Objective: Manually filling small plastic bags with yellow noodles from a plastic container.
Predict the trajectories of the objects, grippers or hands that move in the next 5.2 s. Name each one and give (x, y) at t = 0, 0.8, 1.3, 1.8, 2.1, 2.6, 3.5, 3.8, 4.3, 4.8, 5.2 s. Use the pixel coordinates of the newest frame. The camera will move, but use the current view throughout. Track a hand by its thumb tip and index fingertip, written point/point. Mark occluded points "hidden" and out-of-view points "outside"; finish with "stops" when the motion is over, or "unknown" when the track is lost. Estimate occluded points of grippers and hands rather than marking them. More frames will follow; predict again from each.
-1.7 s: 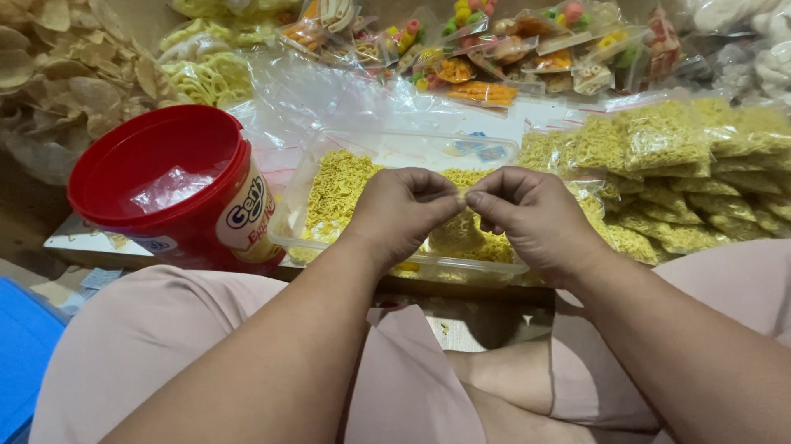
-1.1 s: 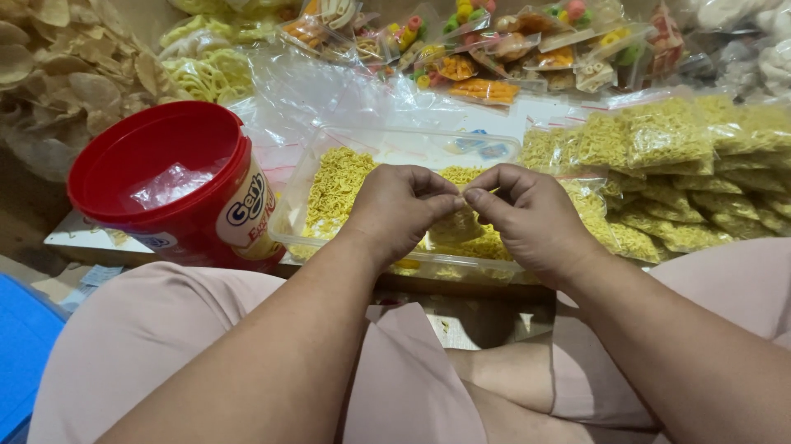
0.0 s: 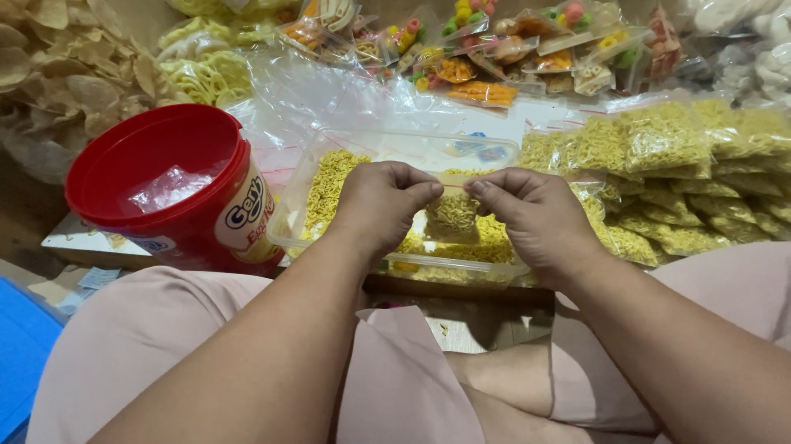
small zip bag of yellow noodles: (452, 212) (440, 217) (444, 203) (443, 196) (447, 191) (732, 63) (733, 122) stops
left hand: (437, 191)/(438, 187) (456, 186)/(429, 188) (452, 184)/(433, 196) (449, 188)/(427, 200) (429, 145)/(432, 187) (417, 159)/(419, 185) (397, 182)/(391, 182) (219, 91)/(228, 78) (228, 194)/(182, 156) (210, 147)/(153, 142) (155, 85)/(178, 108)
right hand: (474, 182)/(464, 184) (443, 201)/(450, 213) (455, 200)/(466, 181) (464, 204)/(475, 145) (455, 220)/(442, 170) (743, 87)/(746, 40) (562, 141)/(554, 112) (458, 239)/(449, 213) (459, 235)/(452, 229) stops

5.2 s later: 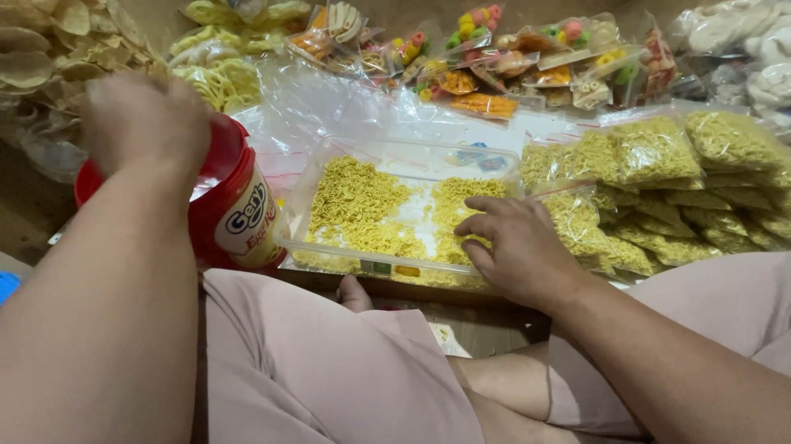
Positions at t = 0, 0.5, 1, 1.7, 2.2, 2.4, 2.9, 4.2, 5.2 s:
small zip bag of yellow noodles: hidden (452, 211) (468, 215) (417, 163) (360, 219) (361, 230) (370, 229) (377, 175) (357, 177)
clear plastic spoon: hidden hidden hidden hidden hidden hidden (382, 221) (388, 160) (407, 247)
left hand: (172, 89)/(193, 112) (452, 182)/(443, 214) (455, 201)/(448, 221) (409, 159)/(385, 127) (358, 211)/(330, 205) (355, 209)/(334, 207) (376, 215)/(358, 203) (382, 189)/(348, 126) (351, 185)/(322, 133)
right hand: (463, 244)/(454, 235) (437, 227)/(448, 182) (475, 193)/(479, 194) (448, 167)/(446, 175) (444, 200)/(442, 194) (426, 205)/(424, 199) (386, 215)/(384, 210) (420, 159)/(405, 152) (424, 249)/(417, 243)

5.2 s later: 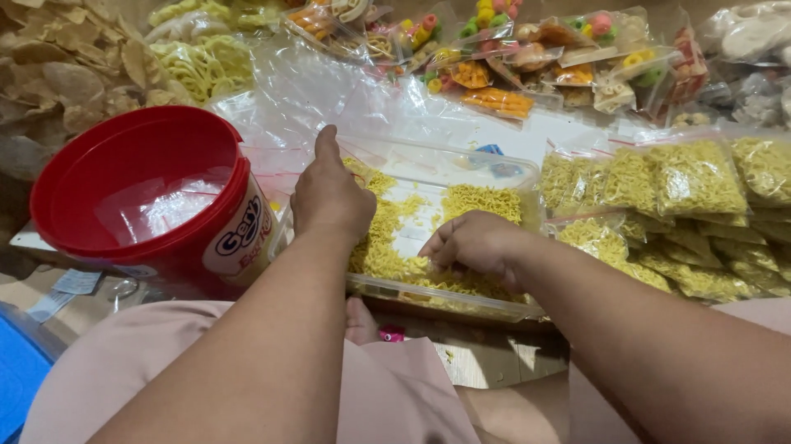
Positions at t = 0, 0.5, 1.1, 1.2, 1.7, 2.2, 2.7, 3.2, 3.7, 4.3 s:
small zip bag of yellow noodles: (365, 185) (378, 192) (389, 192) (391, 195) (380, 191) (382, 192) (367, 180) (384, 187) (388, 190) (339, 173)
clear plastic spoon: (417, 263) (417, 184) (402, 186) (403, 186) (497, 213) (462, 255) (416, 246) (418, 163) (399, 176) (408, 230)
left hand: (358, 194)/(327, 133) (374, 210)/(353, 136) (396, 200)/(349, 148) (408, 206)/(382, 182) (387, 210)/(378, 184) (384, 214)/(378, 187) (365, 197)/(358, 172) (392, 203)/(380, 165) (404, 208)/(391, 181) (348, 144)/(315, 135)
right hand: (436, 267)/(427, 258) (460, 193)/(453, 183) (426, 182)/(409, 175) (428, 183)/(411, 178) (527, 179)/(520, 195) (478, 247)/(485, 260) (448, 240)/(442, 239) (463, 167)/(451, 162) (426, 167)/(412, 164) (430, 234)/(418, 224)

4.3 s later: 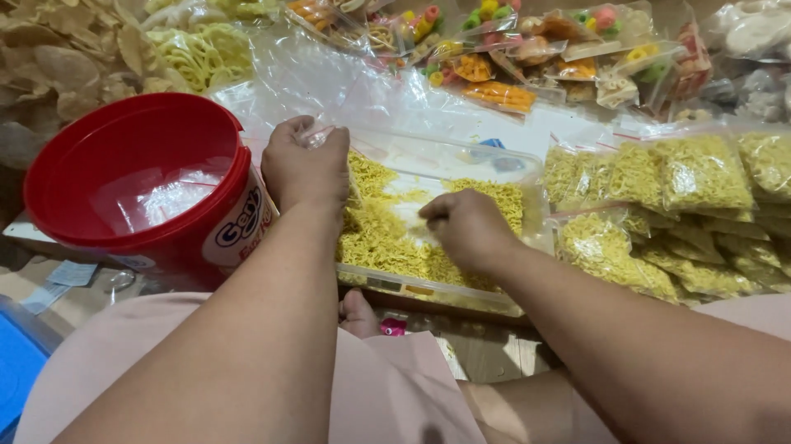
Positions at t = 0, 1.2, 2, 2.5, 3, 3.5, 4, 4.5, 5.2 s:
small zip bag of yellow noodles: (339, 166) (389, 171) (375, 190) (394, 184) (431, 186) (453, 203) (483, 233) (480, 246) (479, 256)
clear plastic spoon: (408, 226) (411, 157) (463, 192) hidden hidden hidden hidden hidden hidden
left hand: (349, 137)/(315, 128) (392, 186)/(392, 141) (389, 158)/(363, 133) (413, 180)/(400, 144) (427, 155)/(421, 148) (457, 185)/(457, 175) (475, 199)/(465, 191) (468, 219)/(467, 216) (473, 227)/(473, 226)
right hand: (430, 230)/(419, 220) (450, 155)/(438, 149) (476, 194)/(463, 186) (412, 175)/(431, 153) (467, 145)/(469, 133) (486, 182)/(474, 174) (520, 205)/(510, 205) (505, 223)/(500, 216) (499, 228)/(492, 225)

